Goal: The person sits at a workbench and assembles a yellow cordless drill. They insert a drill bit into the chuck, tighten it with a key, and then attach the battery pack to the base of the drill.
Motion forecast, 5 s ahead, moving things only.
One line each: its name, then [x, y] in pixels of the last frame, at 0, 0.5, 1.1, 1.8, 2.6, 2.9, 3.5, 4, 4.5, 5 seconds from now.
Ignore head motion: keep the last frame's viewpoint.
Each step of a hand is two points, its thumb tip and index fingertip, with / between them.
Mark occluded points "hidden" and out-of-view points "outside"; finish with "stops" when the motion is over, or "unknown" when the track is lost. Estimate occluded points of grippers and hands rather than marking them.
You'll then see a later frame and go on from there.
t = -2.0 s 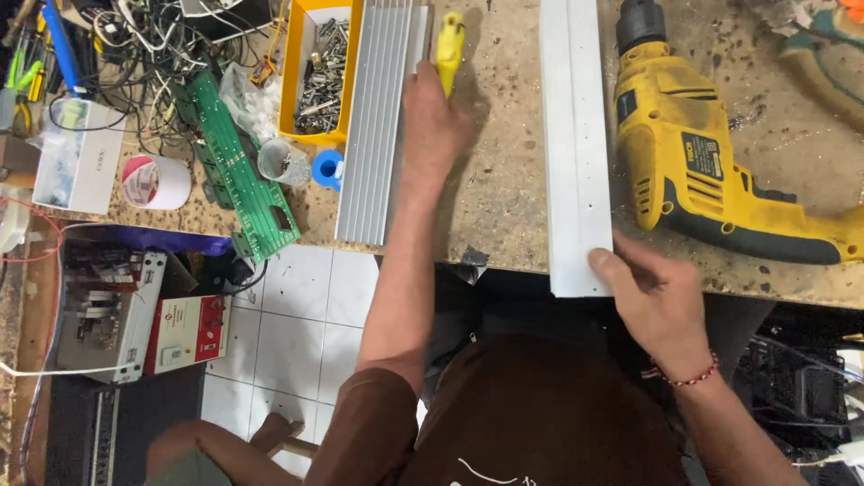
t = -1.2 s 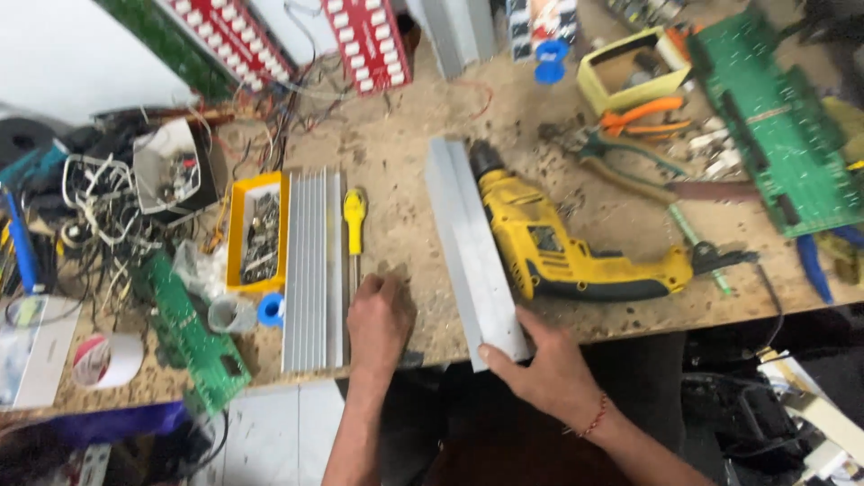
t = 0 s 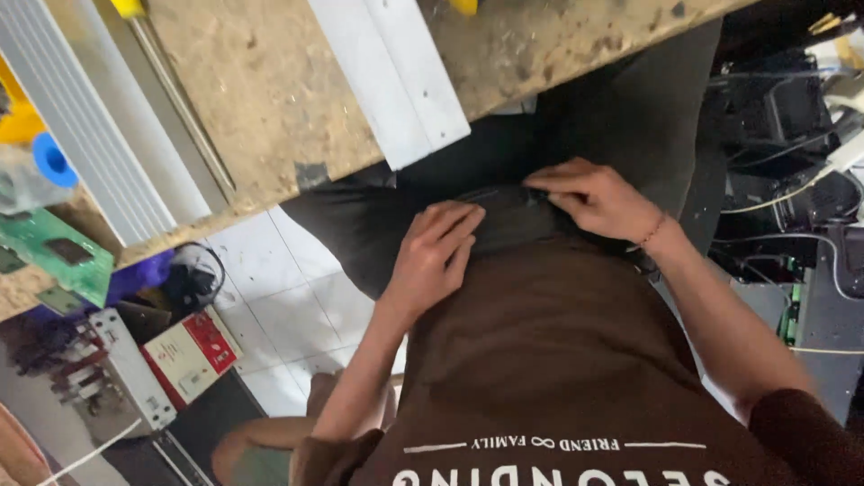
small folded pale green packet: hidden hidden [464, 249] [464, 249] [464, 249] hidden hidden hidden hidden [470, 231]
left hand: [471, 234]/[485, 212] [473, 267]/[480, 251] [460, 286]/[472, 287] [438, 233]/[440, 225] [438, 250]/[445, 240] [438, 253]/[448, 247] [442, 232]/[448, 224] [439, 228]/[444, 219] [443, 238]/[448, 230] [474, 256]/[467, 251]
right hand: [549, 190]/[522, 181] [451, 211]/[449, 223] [499, 223]/[491, 216] [499, 243]/[475, 256] [503, 260]/[483, 268] [461, 252]/[466, 247] [469, 228]/[465, 224] [465, 248]/[466, 258] [461, 252]/[474, 253] [485, 219]/[485, 210]

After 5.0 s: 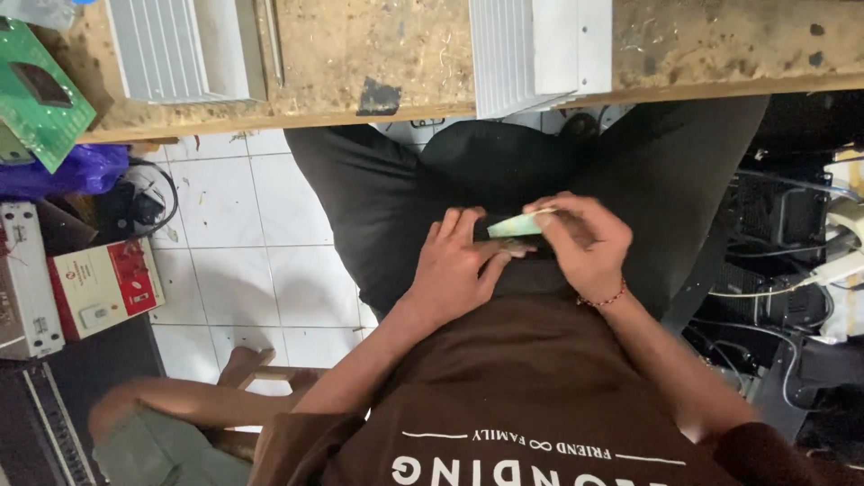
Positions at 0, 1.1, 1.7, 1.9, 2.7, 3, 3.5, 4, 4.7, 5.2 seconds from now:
small folded pale green packet: [518, 224] [525, 223] [535, 255] [522, 252] hidden hidden hidden hidden hidden hidden
thin black drill bit: hidden hidden [618, 202] [624, 225] hidden hidden hidden [740, 188] [509, 42] outside
left hand: [506, 254]/[497, 248] [503, 228]/[516, 216] [510, 252]/[535, 253] [505, 246]/[514, 242] [474, 230]/[478, 227] [444, 258]/[454, 246] [473, 226]/[465, 244] [639, 209]/[628, 223] [487, 180]/[498, 240] outside/[311, 21]
right hand: [536, 217]/[539, 208] [551, 217]/[540, 208] [676, 173]/[673, 168] [661, 187]/[657, 187] [539, 240]/[548, 225] [514, 244]/[516, 211] [656, 203]/[637, 179] [830, 166]/[816, 139] outside outside

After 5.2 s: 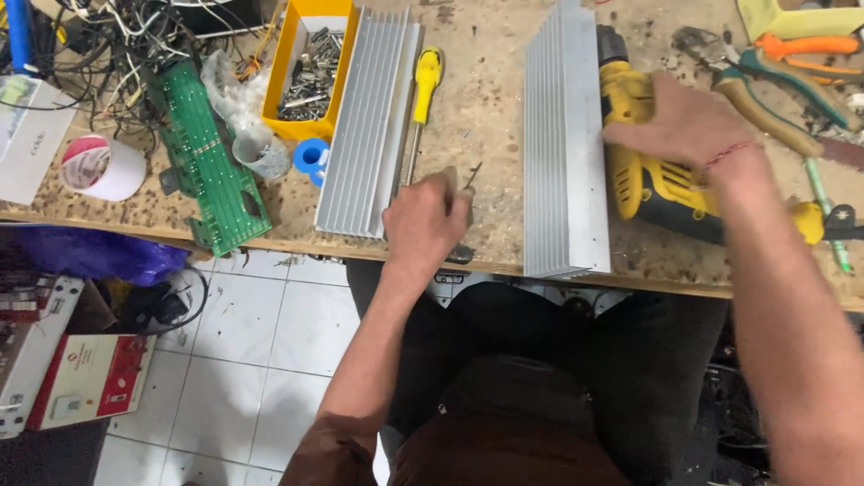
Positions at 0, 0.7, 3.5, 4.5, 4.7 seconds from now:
yellow electric drill: [661, 169] [744, 233] [636, 393] [601, 412] [600, 413]
chuck key with blue wrap: hidden hidden hidden [679, 382] [692, 403]
left hand: [464, 195]/[447, 207] [486, 299]/[480, 251] [695, 374]/[710, 341] [620, 370]/[641, 339] [657, 382]/[647, 350]
right hand: [598, 136]/[644, 91] [686, 261]/[828, 180] outside [672, 393]/[667, 397] [668, 415]/[676, 440]

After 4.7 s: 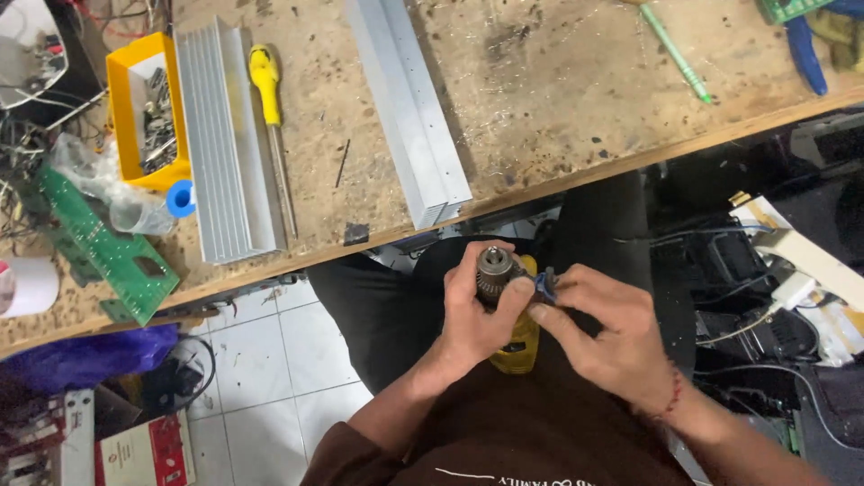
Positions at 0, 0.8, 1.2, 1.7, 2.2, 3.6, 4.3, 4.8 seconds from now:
yellow electric drill: [513, 324] [534, 313] [520, 310] [520, 331] [519, 319] [503, 298] [509, 295] [506, 291]
chuck key with blue wrap: [545, 285] [546, 271] [546, 266] [550, 282] [554, 297] [555, 303] [550, 302] [548, 287]
left hand: [523, 277]/[512, 251] [529, 236]/[551, 241] [489, 260]/[520, 262] [528, 307]/[517, 279] [529, 307]/[523, 290] [539, 310]/[527, 302] [543, 311]/[534, 296] [538, 294]/[527, 291]
right hand: [528, 304]/[540, 324] [565, 208]/[569, 272] [532, 230]/[532, 277] [519, 291]/[534, 297] [541, 316]/[538, 306] [551, 321]/[548, 329] [571, 282]/[550, 290] [540, 266]/[529, 281]

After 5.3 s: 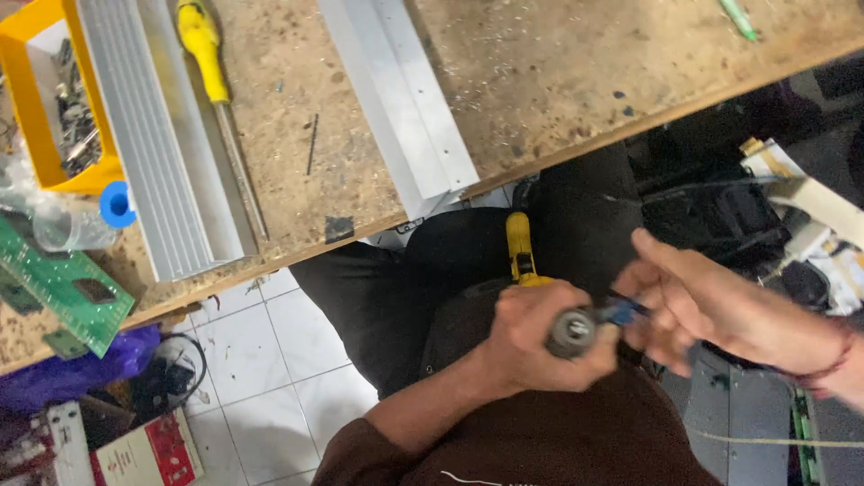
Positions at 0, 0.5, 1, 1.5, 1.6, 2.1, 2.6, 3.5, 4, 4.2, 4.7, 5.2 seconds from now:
yellow electric drill: [547, 304] [588, 316] [536, 291] [538, 283] [546, 288] [536, 300] [542, 293] [528, 286] [534, 285] stops
chuck key with blue wrap: [622, 312] [683, 368] [586, 303] [596, 298] [604, 303] [586, 302] [586, 291] [580, 292] [575, 301] [584, 300] [579, 285] [581, 286]
left hand: [613, 330]/[586, 314] [696, 398]/[653, 329] [575, 304]/[563, 287] [580, 293]/[563, 281] [586, 301]/[573, 282] [567, 300]/[552, 277] [571, 295]/[558, 269] [555, 299]/[546, 268] [561, 298]/[548, 264] [567, 297]/[552, 264] [565, 292]/[552, 264] [566, 289]/[554, 265]
right hand: [644, 236]/[621, 298] [612, 285]/[647, 333] [599, 334]/[599, 316] [604, 307]/[584, 342] [598, 319]/[595, 349] [632, 274]/[587, 239] [591, 316]/[576, 272] [564, 301]/[573, 275] [593, 294]/[567, 285] [623, 273]/[589, 295] [594, 289]/[584, 279] [602, 299]/[584, 327]

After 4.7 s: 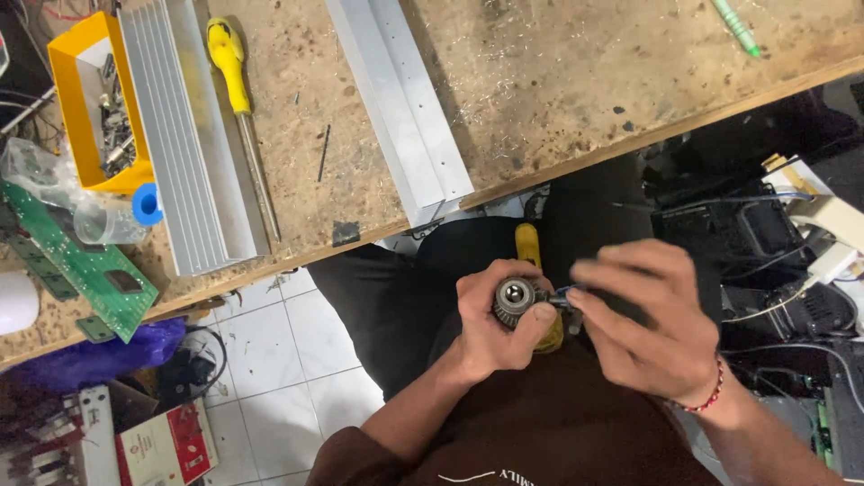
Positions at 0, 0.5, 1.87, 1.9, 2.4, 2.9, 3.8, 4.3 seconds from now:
yellow electric drill: [529, 297] [528, 299] outside outside [839, 102] [777, 357] [573, 321] [577, 324]
chuck key with blue wrap: [564, 298] [572, 299] outside outside outside [645, 202] [650, 396] [649, 417]
left hand: [550, 304]/[542, 277] [553, 302]/[545, 278] [623, 9]/outside [619, 19]/outside outside/[778, 31] [636, 203]/[666, 243] [642, 403]/[622, 369] [638, 424]/[618, 381]
right hand: [579, 303]/[569, 293] [590, 313]/[574, 340] unknown

